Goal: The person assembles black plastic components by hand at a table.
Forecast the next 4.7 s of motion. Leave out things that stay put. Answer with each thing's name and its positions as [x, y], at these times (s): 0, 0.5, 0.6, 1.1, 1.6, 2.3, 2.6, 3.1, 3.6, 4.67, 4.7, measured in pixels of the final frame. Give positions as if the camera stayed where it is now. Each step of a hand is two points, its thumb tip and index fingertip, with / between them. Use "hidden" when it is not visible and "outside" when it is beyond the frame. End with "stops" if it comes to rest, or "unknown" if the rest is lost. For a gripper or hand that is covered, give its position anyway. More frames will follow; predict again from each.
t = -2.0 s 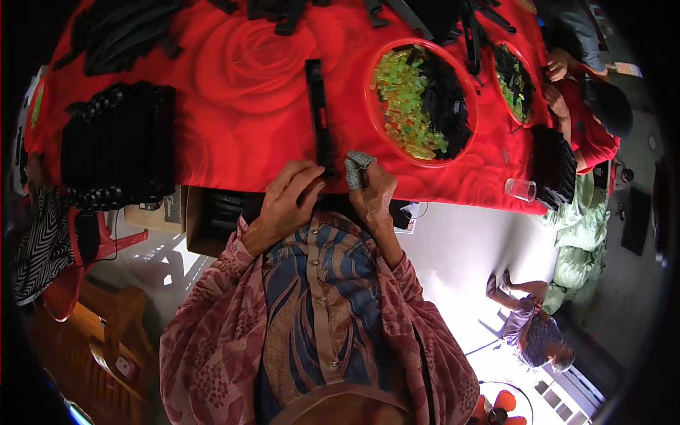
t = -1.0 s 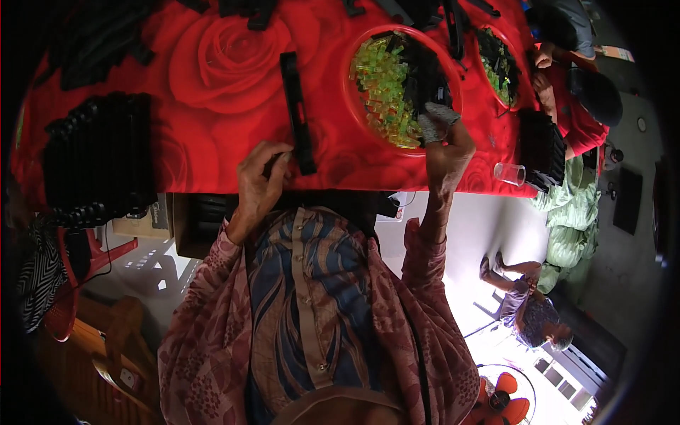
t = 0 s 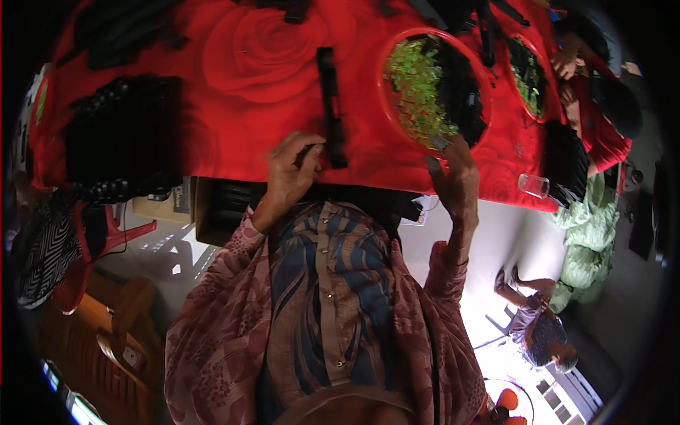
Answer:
long black plastic level frame: [331, 107] [331, 107] [331, 107] [331, 107] [340, 100] [339, 106] [350, 120] [332, 116] [342, 121] stops
small yellow-green vial: hidden hidden hidden hidden hidden hidden hidden [363, 113] [349, 119] [343, 122] [342, 122]
left hand: [318, 147]/[323, 142] [320, 145]/[326, 142] [320, 146]/[325, 142] [333, 154]/[319, 125] [335, 160]/[330, 125] [327, 154]/[318, 133] [337, 163]/[330, 144] [326, 163]/[310, 128] [332, 166]/[320, 135] stops
right hand: [432, 161]/[438, 146] [440, 161]/[440, 150] [441, 160]/[440, 150] [439, 163]/[437, 153] [365, 128]/[371, 115] [337, 121]/[340, 113] [346, 138]/[348, 129] [381, 113]/[383, 100] [358, 114]/[361, 101] [357, 124]/[353, 114] [357, 124]/[352, 114]

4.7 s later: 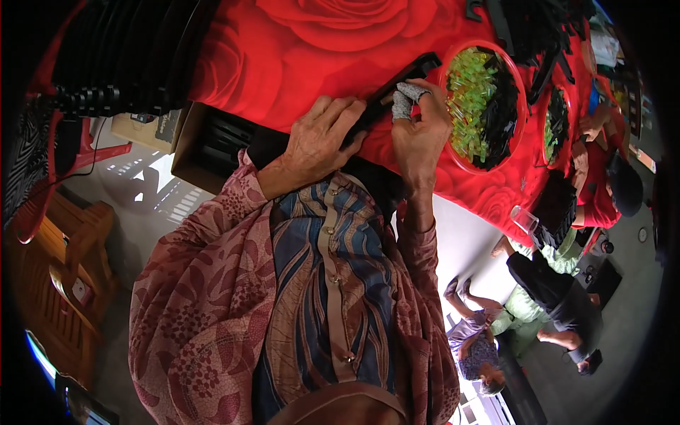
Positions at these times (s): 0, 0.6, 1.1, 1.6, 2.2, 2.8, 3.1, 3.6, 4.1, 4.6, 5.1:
long black plastic level frame: [384, 98] [384, 98] [384, 98] [386, 96] [388, 97] [382, 96] [369, 93] [367, 100] [373, 97] [370, 101] [366, 98]
left hand: [358, 134]/[363, 102] [356, 133]/[363, 102] [357, 136]/[365, 106] [357, 134]/[365, 104] [358, 131]/[366, 103] [366, 151]/[370, 98] [332, 78]/[356, 100] [344, 106]/[360, 98] [351, 104]/[358, 96] [352, 113]/[354, 99] [351, 111]/[354, 102]
right hand: [401, 107]/[401, 95] [399, 118]/[401, 95] [394, 126]/[400, 114] [386, 120]/[395, 106] [412, 120]/[419, 105] [389, 116]/[406, 88] [406, 124]/[409, 85] [392, 119]/[404, 97] [378, 126]/[391, 102] [375, 130]/[389, 110] [381, 131]/[388, 109]

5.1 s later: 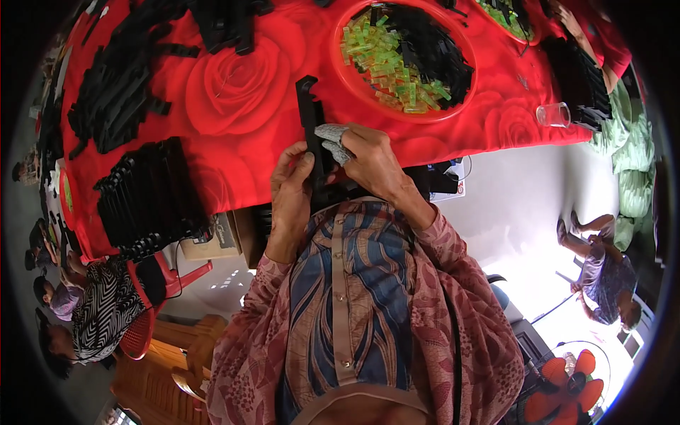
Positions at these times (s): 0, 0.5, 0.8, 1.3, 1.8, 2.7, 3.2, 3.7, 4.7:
long black plastic level frame: [312, 136] [315, 135] [315, 135] [313, 141] [319, 163] [336, 163] [330, 165] stops
left hand: [308, 154]/[310, 144] [304, 153]/[310, 145] [304, 151]/[310, 144] [299, 157]/[310, 148] [299, 183]/[320, 177] [319, 182]/[340, 177] [319, 181]/[337, 181] [318, 182]/[336, 179] [316, 186]/[331, 177]
right hand: [343, 150]/[328, 132] [388, 98]/[384, 87] [433, 94]/[438, 92] [425, 102]/[426, 91] [423, 103]/[426, 90] [328, 169]/[327, 157] [330, 170]/[329, 160] [341, 175]/[334, 157] [338, 202]/[342, 186]

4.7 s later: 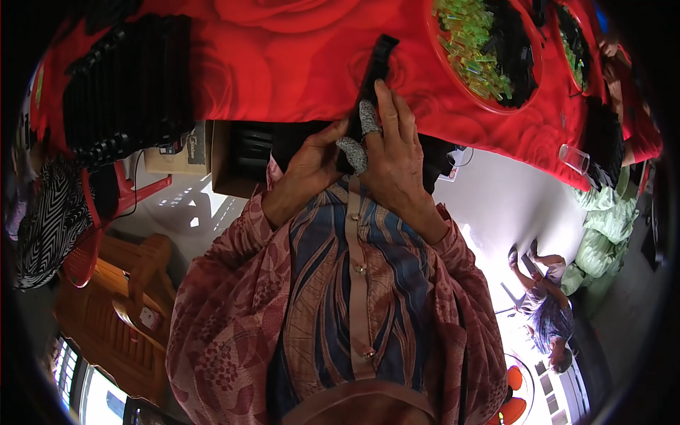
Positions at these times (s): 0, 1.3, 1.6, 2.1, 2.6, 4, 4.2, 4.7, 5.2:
long black plastic level frame: [365, 101] [306, 118] [340, 127] [363, 100] [371, 101] [370, 104] [370, 103] [347, 85] [353, 89]
small yellow-green vial: hidden [321, 121] [344, 130] hidden hidden hidden hidden hidden hidden
left hand: [339, 120]/[357, 116] [348, 132]/[338, 100] [311, 104]/[343, 97] [340, 117]/[364, 131] [348, 117]/[370, 123] [343, 119]/[364, 130] [346, 120]/[365, 128] [327, 101]/[347, 104] [337, 106]/[351, 104]
right hand: [363, 145]/[373, 130] [397, 113]/[382, 97] [401, 74]/[391, 56] [407, 70]/[416, 46] [374, 147]/[378, 134] [387, 144]/[389, 126] [470, 77]/[478, 76] [500, 50]/[493, 32] [502, 47]/[502, 30]

